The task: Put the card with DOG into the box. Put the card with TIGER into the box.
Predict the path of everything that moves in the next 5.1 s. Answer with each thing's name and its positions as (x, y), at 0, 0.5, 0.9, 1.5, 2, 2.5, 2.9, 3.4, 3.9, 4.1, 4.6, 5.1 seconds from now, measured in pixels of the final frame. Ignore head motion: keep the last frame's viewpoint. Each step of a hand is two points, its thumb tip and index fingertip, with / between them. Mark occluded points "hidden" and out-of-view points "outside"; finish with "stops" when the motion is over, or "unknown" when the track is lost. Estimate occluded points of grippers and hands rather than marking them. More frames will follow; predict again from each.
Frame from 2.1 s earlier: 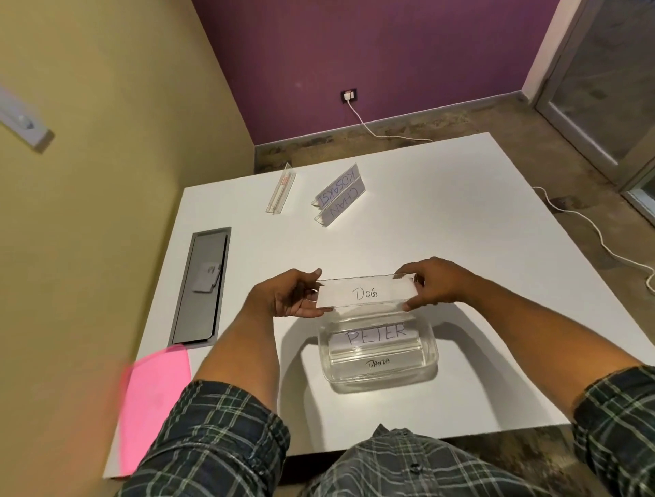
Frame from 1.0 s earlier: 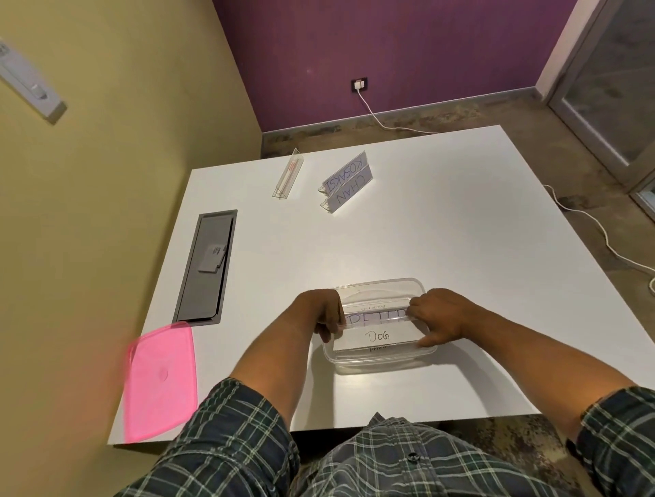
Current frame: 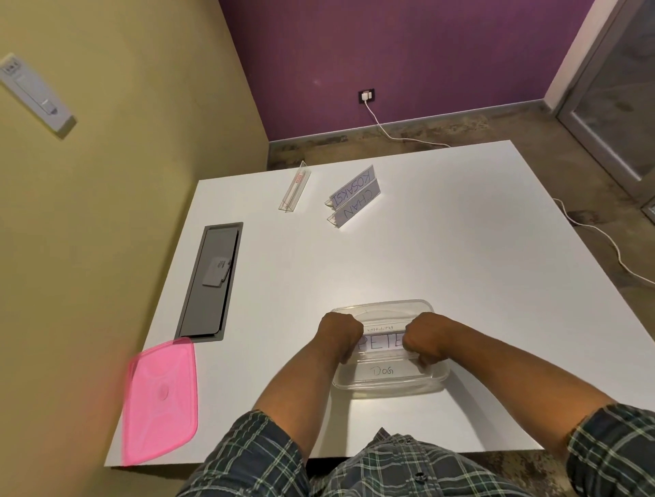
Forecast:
TIGER / CHAN name card in clear holder: (356, 204) (356, 204) (356, 204) (356, 201) (358, 207) (361, 218) (367, 255) (375, 297) (382, 335) (385, 344) (385, 357) (385, 366)
left hand: (337, 356)/(341, 344) (341, 285)/(337, 289) (329, 231)/(330, 237) (343, 214)/(339, 213) (333, 219)/(335, 223) (321, 233)/(323, 231) (323, 261)/(333, 258) (324, 300)/(338, 301) (345, 320)/(341, 327) (352, 333)/(347, 335) (350, 358)/(346, 348) (348, 357)/(350, 348)
right hand: (427, 363)/(424, 349) (388, 269)/(407, 271) (408, 212)/(405, 199) (375, 188)/(374, 173) (382, 205)/(375, 190) (397, 221)/(393, 198) (412, 247)/(406, 226) (419, 311)/(412, 281) (427, 348)/(409, 316) (434, 354)/(415, 326) (432, 358)/(420, 336) (423, 357)/(425, 347)

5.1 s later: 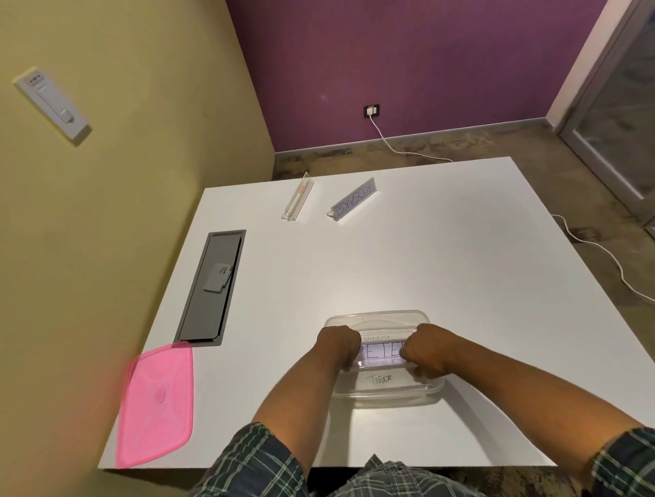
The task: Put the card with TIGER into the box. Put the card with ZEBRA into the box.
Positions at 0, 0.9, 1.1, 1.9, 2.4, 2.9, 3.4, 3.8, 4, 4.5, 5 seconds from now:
ZEBRA / KOSAKSI name card in clear holder: (353, 199) (353, 199) (353, 199) (354, 200) (364, 217) (367, 244) (373, 289) (373, 320) (378, 331) (382, 342) (381, 345)
left hand: (343, 365)/(346, 356) (338, 235)/(324, 222) (337, 222)/(324, 212) (334, 212)/(335, 213) (331, 228)/(335, 226) (325, 251)/(330, 250) (317, 292)/(325, 290) (322, 318)/(326, 322) (342, 317)/(335, 327) (340, 347)/(340, 344) (332, 338)/(333, 337)
right hand: (419, 368)/(420, 358) (400, 230)/(401, 208) (394, 220)/(398, 202) (373, 220)/(372, 192) (396, 223)/(407, 202) (404, 239)/(404, 233) (411, 305)/(400, 270) (408, 331)/(401, 301) (414, 343)/(407, 315) (417, 343)/(418, 323) (423, 336)/(425, 333)

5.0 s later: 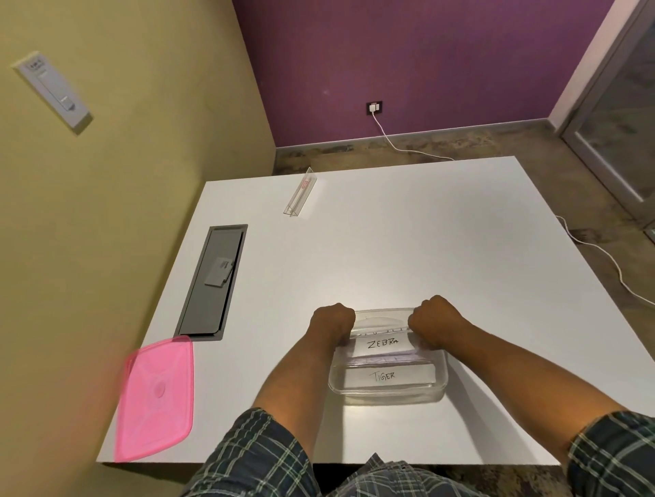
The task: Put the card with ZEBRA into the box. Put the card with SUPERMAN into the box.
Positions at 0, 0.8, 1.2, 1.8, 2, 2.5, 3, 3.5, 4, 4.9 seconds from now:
SUPERMAN name card in clear holder: (300, 194) (300, 194) (300, 194) (300, 194) (300, 194) (302, 190) (329, 210) (363, 229) (374, 284) (384, 364)
left hand: (335, 334)/(336, 333) (366, 306)/(349, 310) (317, 255)/(301, 225) (300, 223)/(286, 212) (300, 213)/(286, 207) (294, 204)/(293, 202) (299, 208)/(305, 207) (326, 239)/(331, 236) (335, 263)/(332, 282) (340, 359)/(336, 359)
right hand: (427, 333)/(430, 331) (386, 302)/(405, 296) (370, 236)/(381, 218) (320, 209)/(328, 188) (311, 205)/(313, 186) (306, 216)/(304, 200) (342, 208)/(345, 185) (393, 217)/(395, 197) (414, 296)/(407, 267) (431, 373)/(425, 346)

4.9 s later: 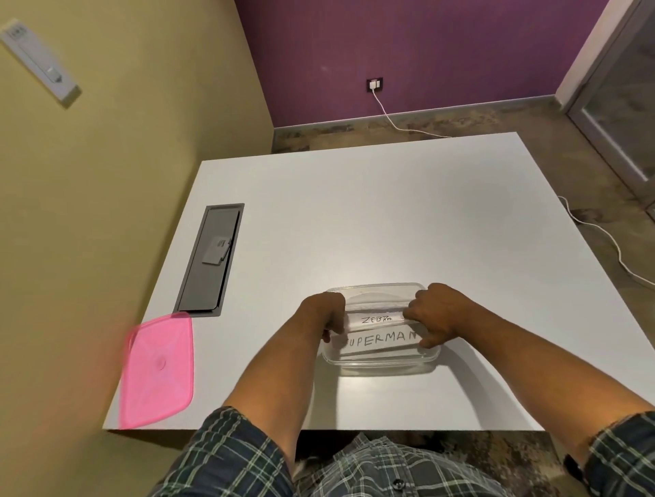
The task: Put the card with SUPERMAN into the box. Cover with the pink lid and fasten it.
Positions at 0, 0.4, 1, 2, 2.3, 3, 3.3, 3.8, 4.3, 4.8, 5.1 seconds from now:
pink plastic lid: (159, 368) (159, 368) (159, 368) (159, 368) (159, 368) (184, 365) (179, 365) (205, 305) (258, 262) (350, 281) (379, 316)
left hand: (334, 332)/(330, 331) (342, 342)/(335, 324) (357, 305)/(342, 311) (211, 339)/(176, 323) (181, 371)/(149, 365) (194, 378)/(181, 380) (177, 392)/(174, 384) (141, 322)/(125, 326) (182, 236)/(184, 237) (292, 255)/(293, 258) (328, 280)/(327, 284)
right hand: (423, 345)/(419, 320) (420, 347)/(417, 323) (392, 308)/(406, 304) (250, 294)/(234, 265) (206, 324)/(180, 301) (196, 335)/(191, 327) (198, 331)/(193, 326) (209, 297)/(210, 290) (269, 234)/(282, 231) (390, 251)/(396, 249) (421, 287)/(432, 286)

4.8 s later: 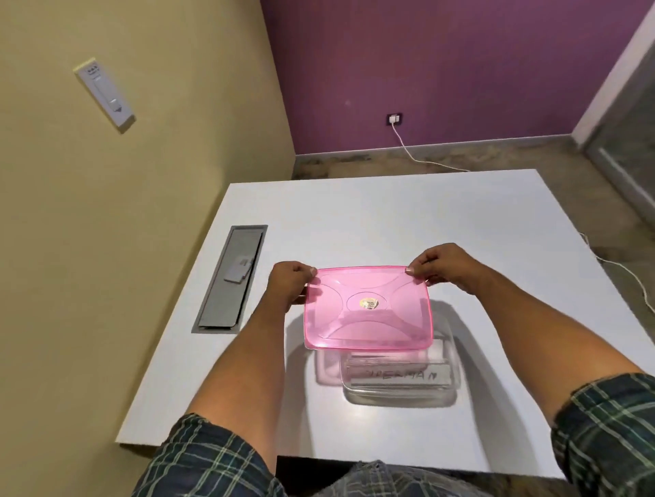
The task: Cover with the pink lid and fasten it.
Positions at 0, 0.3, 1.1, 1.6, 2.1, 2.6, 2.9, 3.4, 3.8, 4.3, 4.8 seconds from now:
pink plastic lid: (367, 306) (399, 342) (399, 349) stops
left hand: (315, 277)/(316, 280) (348, 304)/(347, 308) (349, 311)/(346, 318) (349, 311)/(339, 322) (345, 316)/(337, 324) (347, 318)/(343, 323) (350, 315)/(341, 321) (352, 314)/(343, 320) (350, 308)/(344, 323) (352, 325)/(341, 329) (351, 331)/(339, 345)
right hand: (411, 278)/(418, 277) (441, 315)/(452, 315) (436, 317)/(442, 319) (436, 316)/(444, 323) (434, 316)/(445, 325) (451, 385)/(456, 366) (447, 392)/(454, 381) (449, 399)/(443, 374) (429, 358)/(444, 370) (437, 314)/(444, 324) (437, 319)/(444, 318)

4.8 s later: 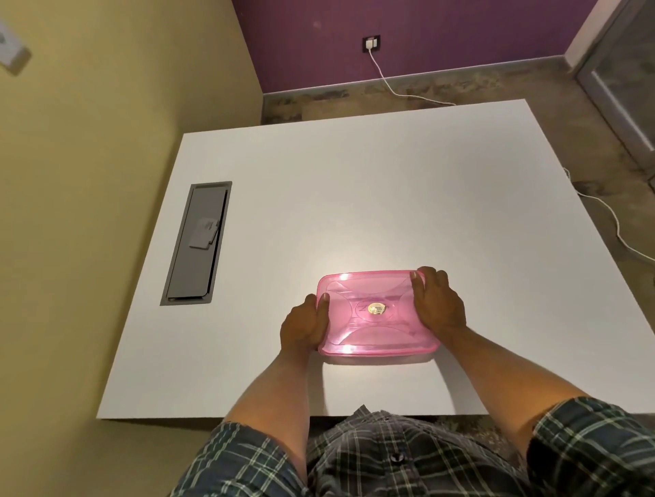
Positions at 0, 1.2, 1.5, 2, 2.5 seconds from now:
left hand: (326, 296)/(315, 310) (333, 274)/(323, 288) (341, 270)/(326, 283) (334, 271)/(328, 287) (313, 278)/(320, 276)
right hand: (416, 277)/(424, 274) (393, 272)/(403, 281) (383, 272)/(402, 280) (389, 269)/(403, 278) (414, 274)/(419, 260)

